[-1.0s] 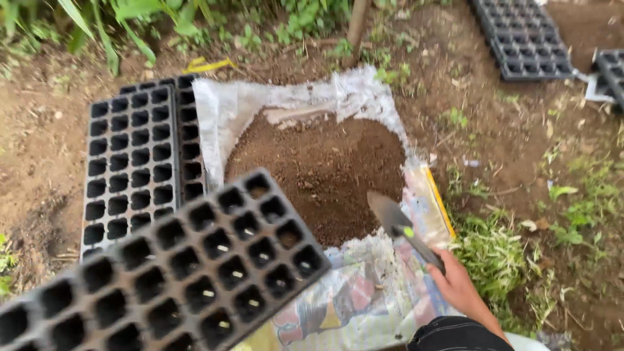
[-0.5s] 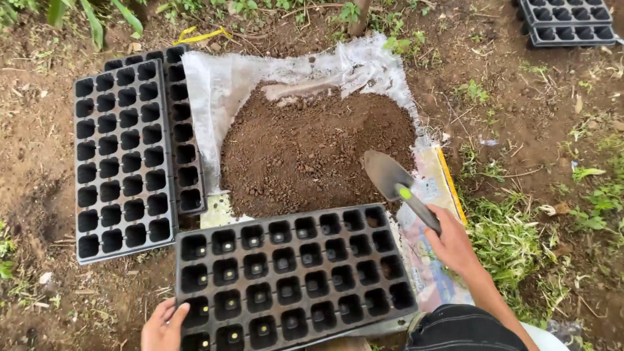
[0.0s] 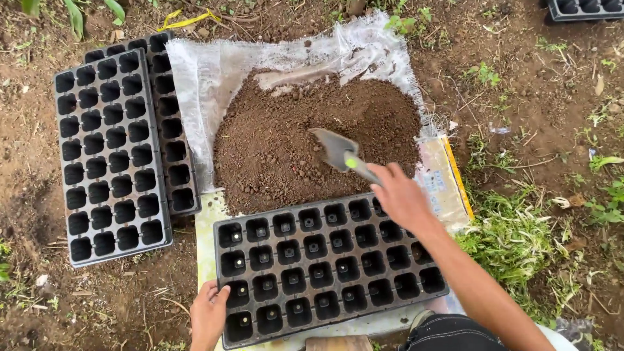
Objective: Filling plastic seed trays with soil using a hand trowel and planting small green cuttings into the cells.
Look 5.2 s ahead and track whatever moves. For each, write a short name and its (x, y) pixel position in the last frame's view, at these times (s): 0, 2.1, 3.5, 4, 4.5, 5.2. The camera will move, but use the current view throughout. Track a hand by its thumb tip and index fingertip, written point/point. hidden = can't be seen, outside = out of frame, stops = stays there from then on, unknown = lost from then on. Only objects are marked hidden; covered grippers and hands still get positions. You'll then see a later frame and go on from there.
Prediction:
grey hand trowel with green accents: (348, 159) (340, 146) stops
right hand: (373, 187)/(365, 168) outside unknown

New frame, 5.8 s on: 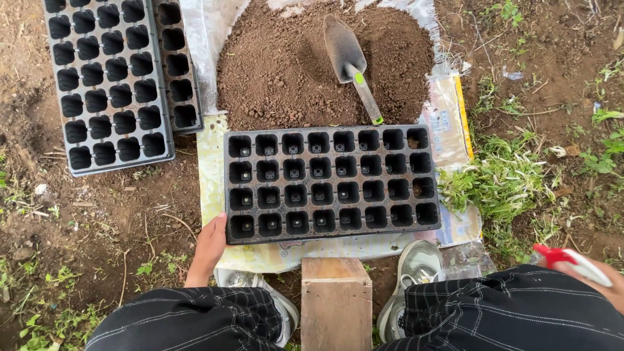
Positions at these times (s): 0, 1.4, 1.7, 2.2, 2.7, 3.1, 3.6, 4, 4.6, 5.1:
grey hand trowel with green accents: (353, 72) (353, 72) (353, 72) (353, 72) (353, 72) (353, 72) (351, 71) (354, 54) (418, 87) (373, 64)
white spray bottle with red trigger: (570, 265) (595, 307) (610, 299) (563, 288) (549, 277) (563, 273) stops
left hand: (222, 213)/(233, 217) (220, 212)/(223, 219) (223, 212)/(229, 219) (226, 211)/(230, 215) (224, 212)/(232, 217) (218, 211)/(225, 213) (223, 220)/(223, 216) (226, 214)/(227, 214) (222, 219)/(224, 221) (222, 219)/(220, 223)
right hand: (558, 265)/(547, 256) outside/(620, 279) outside (592, 281)/(602, 269) (546, 289)/(568, 274) (581, 250)/(612, 238) (365, 103)/(380, 91) (382, 85)/(387, 74) (448, 117)/(444, 102) (383, 85)/(387, 82)

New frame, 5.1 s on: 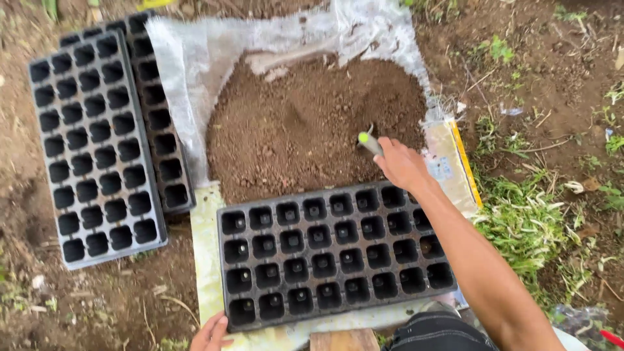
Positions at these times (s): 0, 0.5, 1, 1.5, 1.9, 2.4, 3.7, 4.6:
grey hand trowel with green accents: (364, 137) (365, 137) (388, 167) (364, 256) (326, 281) (348, 293) (384, 223) (339, 155)
left hand: (223, 313)/(222, 311) (230, 316)/(222, 312) (230, 324)/(224, 311) (229, 331)/(221, 315) (229, 333)/(222, 317) (226, 330)/(223, 316) (230, 324)/(224, 312) (231, 320)/(227, 311)
right hand: (377, 155)/(381, 150) (376, 158)/(376, 154) (410, 188)/(408, 174) (392, 273)/(388, 253) (357, 292)/(351, 271) (384, 300)/(373, 278) (416, 239)/(405, 222) (359, 173)/(360, 161)

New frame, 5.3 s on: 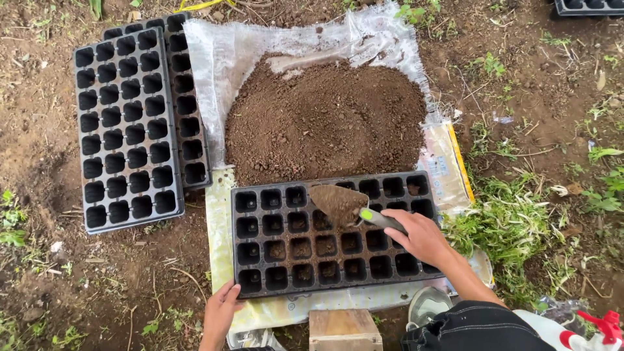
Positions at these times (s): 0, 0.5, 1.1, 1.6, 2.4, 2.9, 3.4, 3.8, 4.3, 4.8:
grey hand trowel with green accents: (361, 212) (416, 229) (408, 247) (341, 225) (364, 222) (376, 216) (352, 244) (398, 150) (356, 120) (417, 161)
right hand: (389, 230)/(384, 212) (438, 258)/(439, 239) (428, 278)/(430, 259) (369, 246)/(363, 230) (387, 245)/(381, 227) (394, 244)/(390, 225) (382, 265)/(373, 245) (412, 173)/(413, 158) (366, 135)/(368, 127) (436, 189)/(435, 171)

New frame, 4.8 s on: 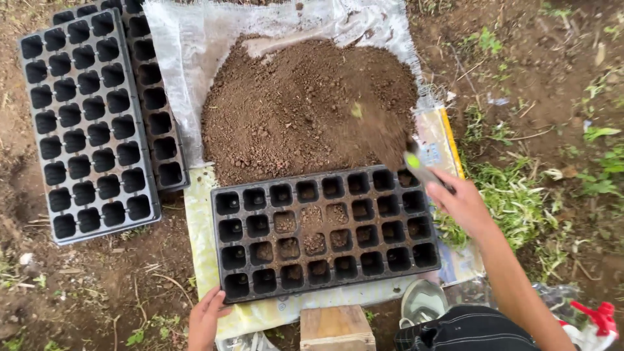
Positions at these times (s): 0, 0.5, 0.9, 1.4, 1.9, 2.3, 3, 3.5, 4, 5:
grey hand trowel with green accents: (408, 156) (423, 236) (411, 238) (426, 219) (399, 220) (406, 216) (421, 154) (373, 122) (383, 144) (364, 198)
right hand: (428, 186)/(426, 166) (439, 271)/(443, 248) (428, 272)/(430, 248) (440, 253)/(442, 227) (425, 250)/(422, 227) (428, 247)/(427, 223) (441, 177)/(439, 160) (389, 139)/(387, 128) (409, 169)/(402, 151) (391, 224)/(384, 202)

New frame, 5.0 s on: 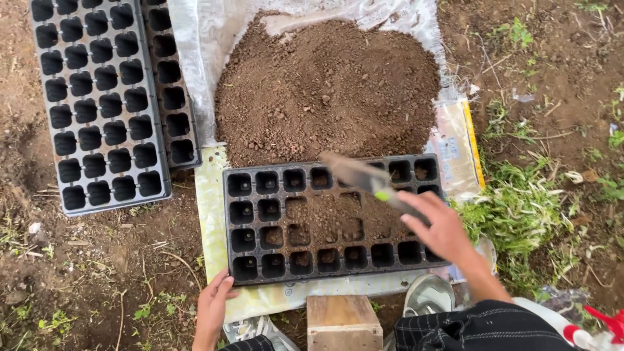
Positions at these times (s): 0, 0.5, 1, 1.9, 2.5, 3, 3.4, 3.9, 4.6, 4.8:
grey hand trowel with green accents: (378, 189) (381, 135) (373, 132) (390, 164) (320, 207) (350, 217) (352, 227) (356, 229) (375, 254) (413, 210)
right hand: (405, 217)/(399, 194) (405, 150)/(401, 137) (395, 149)/(391, 134) (418, 188)/(412, 168) (356, 229)/(341, 216) (380, 244)/(373, 219) (374, 263)/(373, 236) (383, 263)/(377, 237) (407, 276)/(395, 252) (436, 244)/(432, 219)

